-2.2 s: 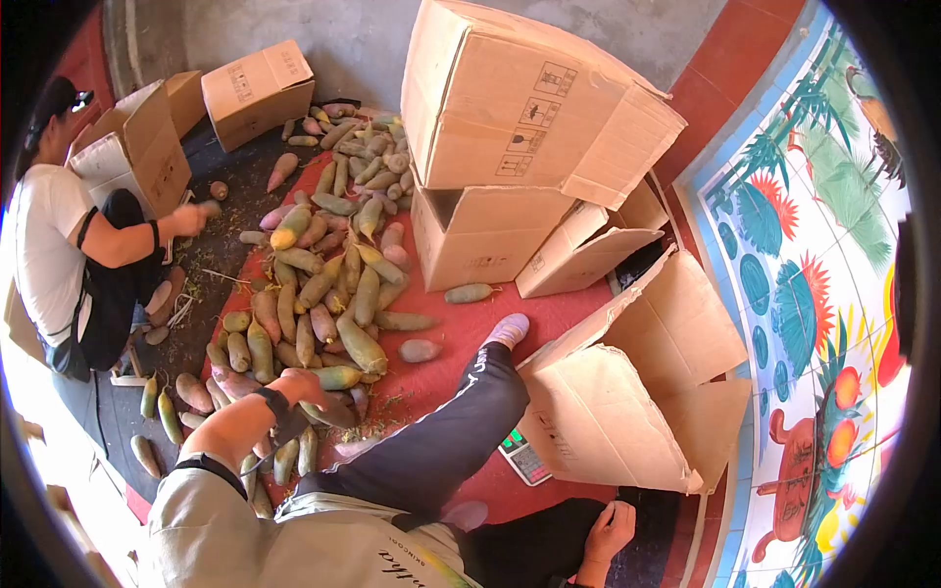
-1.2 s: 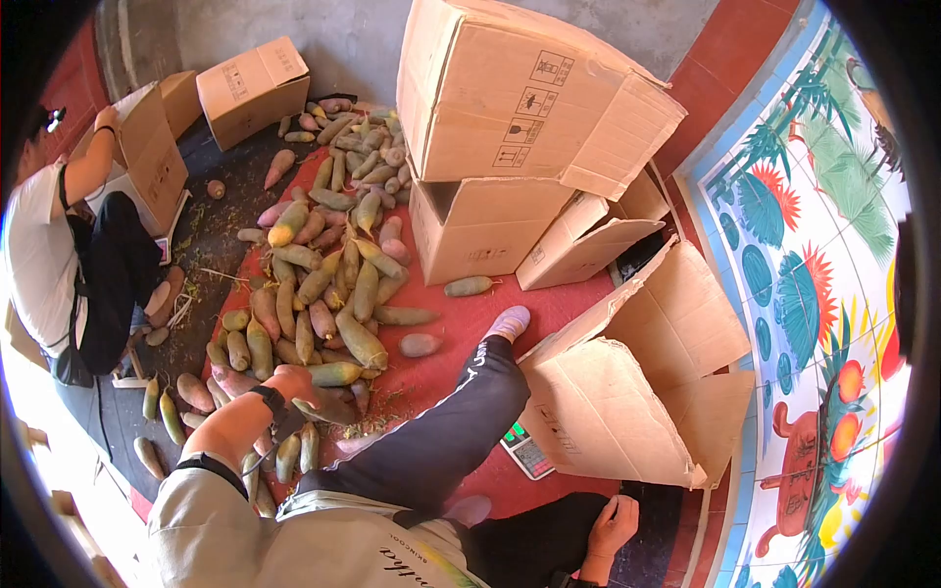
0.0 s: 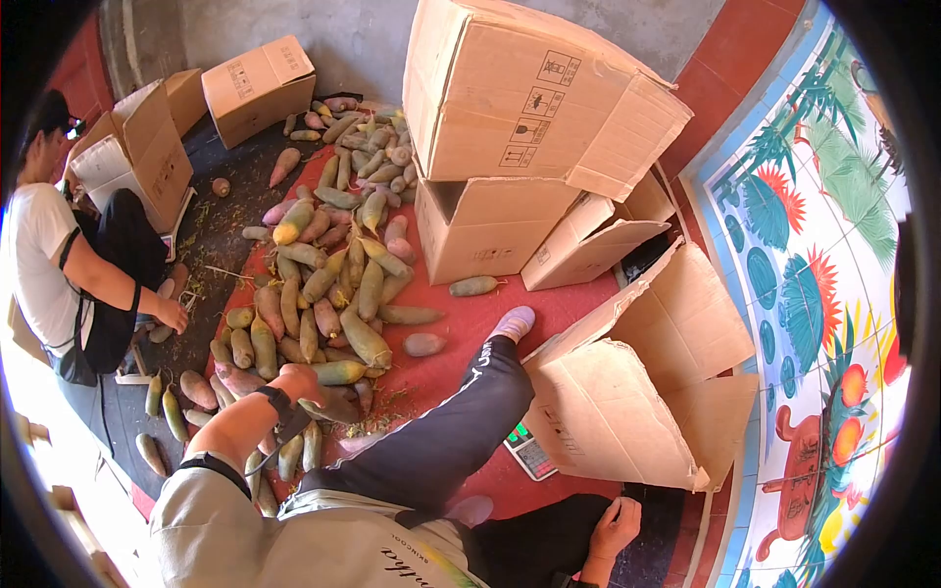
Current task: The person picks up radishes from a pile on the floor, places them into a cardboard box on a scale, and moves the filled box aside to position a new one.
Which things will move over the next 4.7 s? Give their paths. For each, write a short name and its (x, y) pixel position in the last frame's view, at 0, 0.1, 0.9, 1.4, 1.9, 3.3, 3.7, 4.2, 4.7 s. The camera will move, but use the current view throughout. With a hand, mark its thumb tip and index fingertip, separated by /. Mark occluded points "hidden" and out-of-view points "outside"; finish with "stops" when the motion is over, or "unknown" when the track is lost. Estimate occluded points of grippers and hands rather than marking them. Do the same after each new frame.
large dark green radish: (335, 406) (335, 406) (340, 407) (362, 396) (445, 347) (731, 432) (697, 433) (689, 417) hidden
left hand: (323, 409)/(305, 388) (324, 409)/(306, 389) (325, 421)/(318, 399) (346, 408)/(333, 389) (362, 374)/(376, 338) (556, 440)/(572, 379) (570, 414)/(569, 348) (565, 418)/(572, 352) (559, 415)/(571, 353)
right hand: (619, 501)/(619, 501) (619, 501)/(619, 501) (621, 502)/(621, 502) (622, 505)/(623, 505) (626, 499)/(628, 494) (774, 501)/(772, 479) (717, 436)/(726, 426) (688, 418)/(691, 412) (708, 416)/(701, 421)

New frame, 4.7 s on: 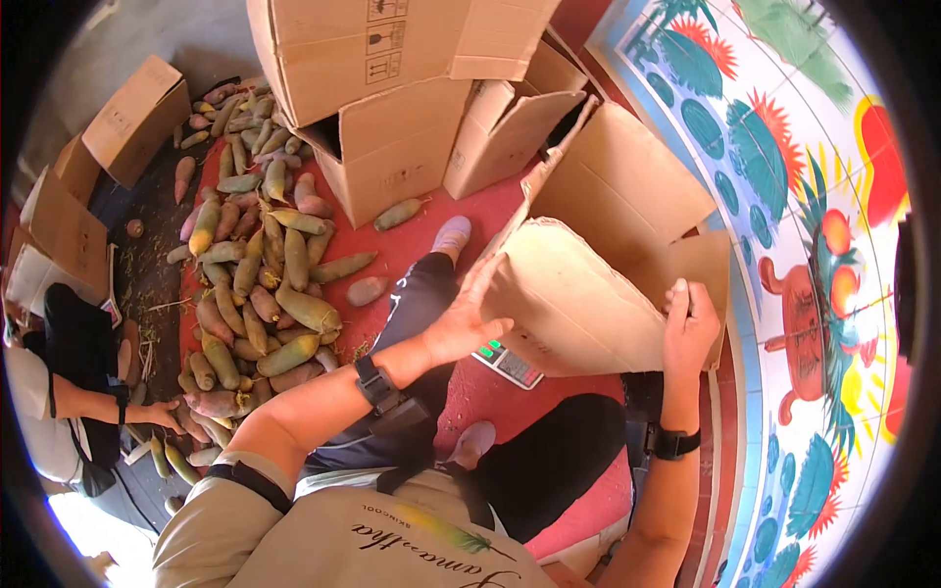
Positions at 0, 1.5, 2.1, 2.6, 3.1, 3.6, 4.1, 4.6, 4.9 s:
left hand: (509, 324)/(499, 253) (502, 295)/(494, 240) (512, 299)/(501, 243) (514, 298)/(499, 240) (521, 306)/(512, 246) (514, 310)/(508, 251) (502, 332)/(493, 269) (470, 339)/(465, 276) (330, 287)/(331, 256)
right hand: (681, 285)/(675, 292) (629, 375)/(662, 368) (612, 365)/(634, 353) (616, 361)/(636, 349) (620, 358)/(636, 353) (625, 363)/(639, 355) (627, 364)/(639, 353) stops

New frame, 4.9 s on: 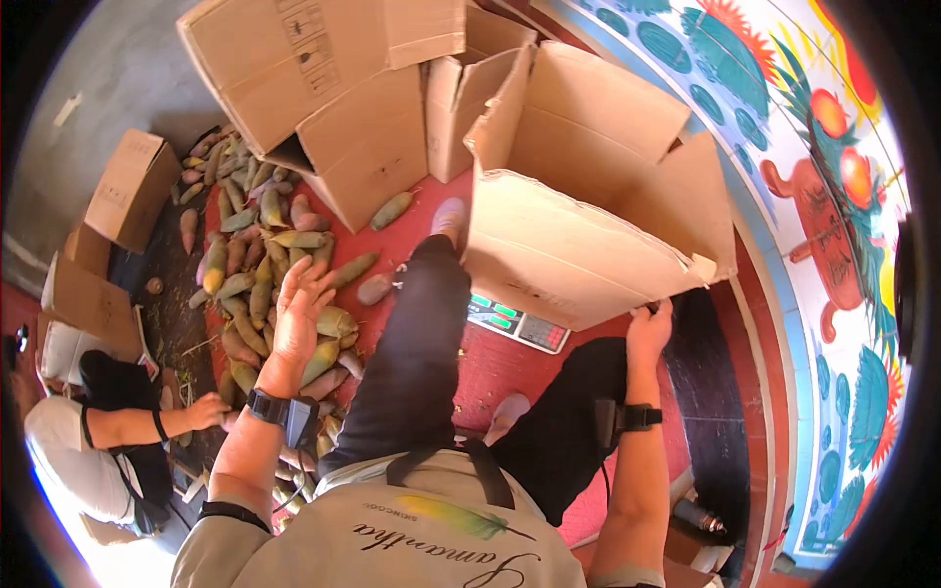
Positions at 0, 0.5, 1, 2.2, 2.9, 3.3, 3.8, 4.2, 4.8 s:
open cardboard box: (595, 194) (574, 201) stops
green radish with yellow tip: (321, 360) (321, 360) (321, 360) (330, 378) (338, 328) (390, 317) (495, 381) (521, 370) (680, 205)
left hand: (310, 284)/(310, 256) (298, 392)/(282, 378) (290, 407)/(282, 388) (319, 399)/(302, 388) (328, 357)/(338, 356) (351, 379)/(370, 346) (424, 414)/(454, 374) (447, 396)/(473, 357) (450, 354)/(468, 326)
right hand: (645, 310)/(654, 296) (651, 311)/(661, 290) (654, 307)/(662, 291) (653, 311)/(661, 295) (659, 310)/(666, 293) (670, 317)/(675, 295) (560, 368)/(545, 352) (601, 352)/(578, 351) (746, 220)/(724, 209)

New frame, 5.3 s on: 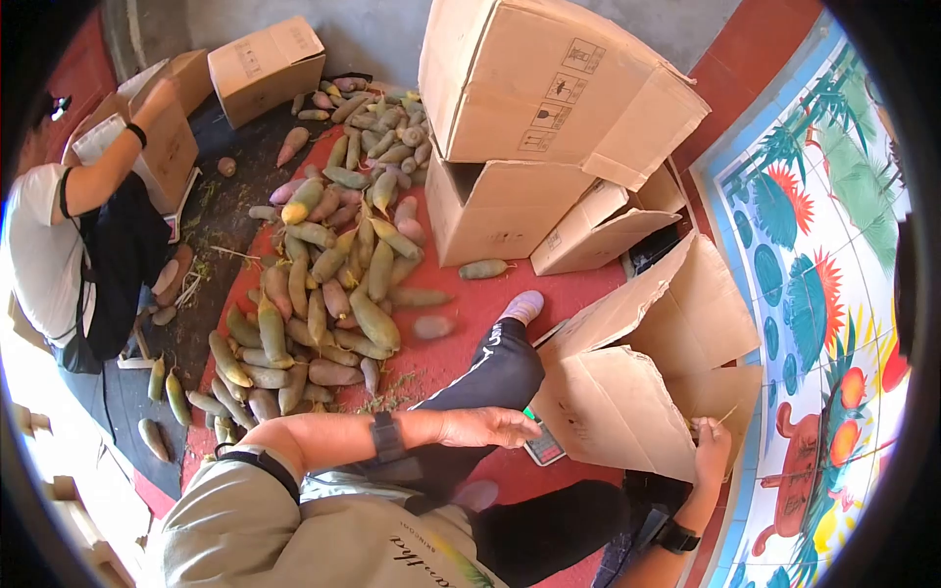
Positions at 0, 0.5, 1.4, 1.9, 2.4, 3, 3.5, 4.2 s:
green radish with thin root: (272, 331) (272, 331) (272, 331) (277, 337) (355, 348) (511, 499) (609, 482) (689, 421)
left hand: (521, 446)/(540, 434) (514, 442)/(533, 432) (295, 365)/(285, 340) (297, 359)/(295, 355) (361, 364)/(365, 358) (452, 502)/(462, 507) (493, 441)/(505, 444) (400, 366)/(406, 367)
right hand: (706, 420)/(696, 423) (723, 415)/(709, 422) (692, 489)/(698, 485) (690, 499)/(689, 496) (650, 482)/(651, 475) (617, 476)/(599, 461) (720, 497)/(706, 479) (723, 426)/(712, 422)

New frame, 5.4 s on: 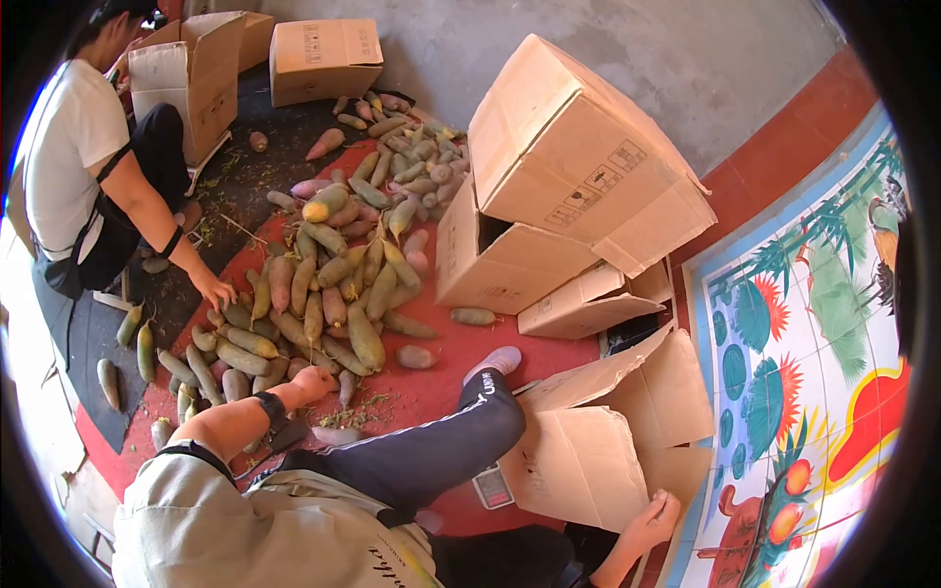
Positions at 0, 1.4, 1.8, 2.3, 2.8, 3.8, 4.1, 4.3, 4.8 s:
small olive green radish: hidden hidden hidden hidden hidden (309, 338) (307, 321) (307, 328) (354, 325)
left hand: (333, 385)/(330, 388) (270, 401)/(268, 399) (274, 395)/(270, 385) (263, 384)/(261, 367) (283, 374)/(286, 353) (316, 339)/(310, 341) (309, 341)/(302, 340) (305, 341)/(301, 335) (347, 341)/(356, 338)

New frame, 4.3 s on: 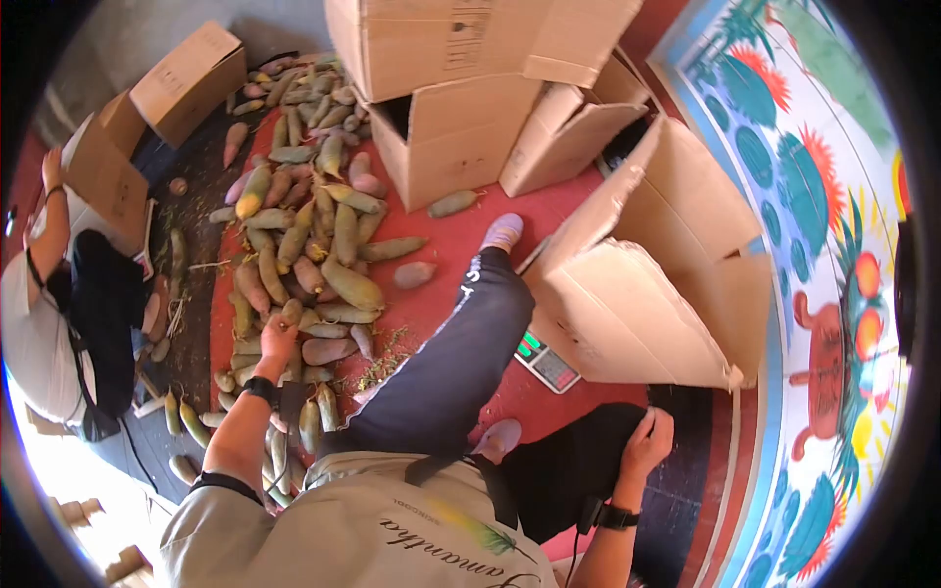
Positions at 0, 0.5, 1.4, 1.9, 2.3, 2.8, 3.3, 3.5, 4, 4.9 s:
small olive green radish: (290, 313) (307, 289) (707, 226) hidden hidden hidden hidden hidden hidden hidden
grey-green radish: (288, 363) (288, 363) (288, 363) (288, 363) (288, 363) (288, 363) (288, 363) (288, 363) (289, 370) (649, 228)
left hand: (294, 326)/(289, 323) (311, 308)/(316, 300) (700, 236)/(716, 233) (650, 260)/(670, 244) (347, 316)/(351, 310) (289, 405)/(285, 390) (285, 380)/(285, 362) (278, 383)/(279, 372) (280, 337)/(271, 320) (628, 241)/(607, 189)

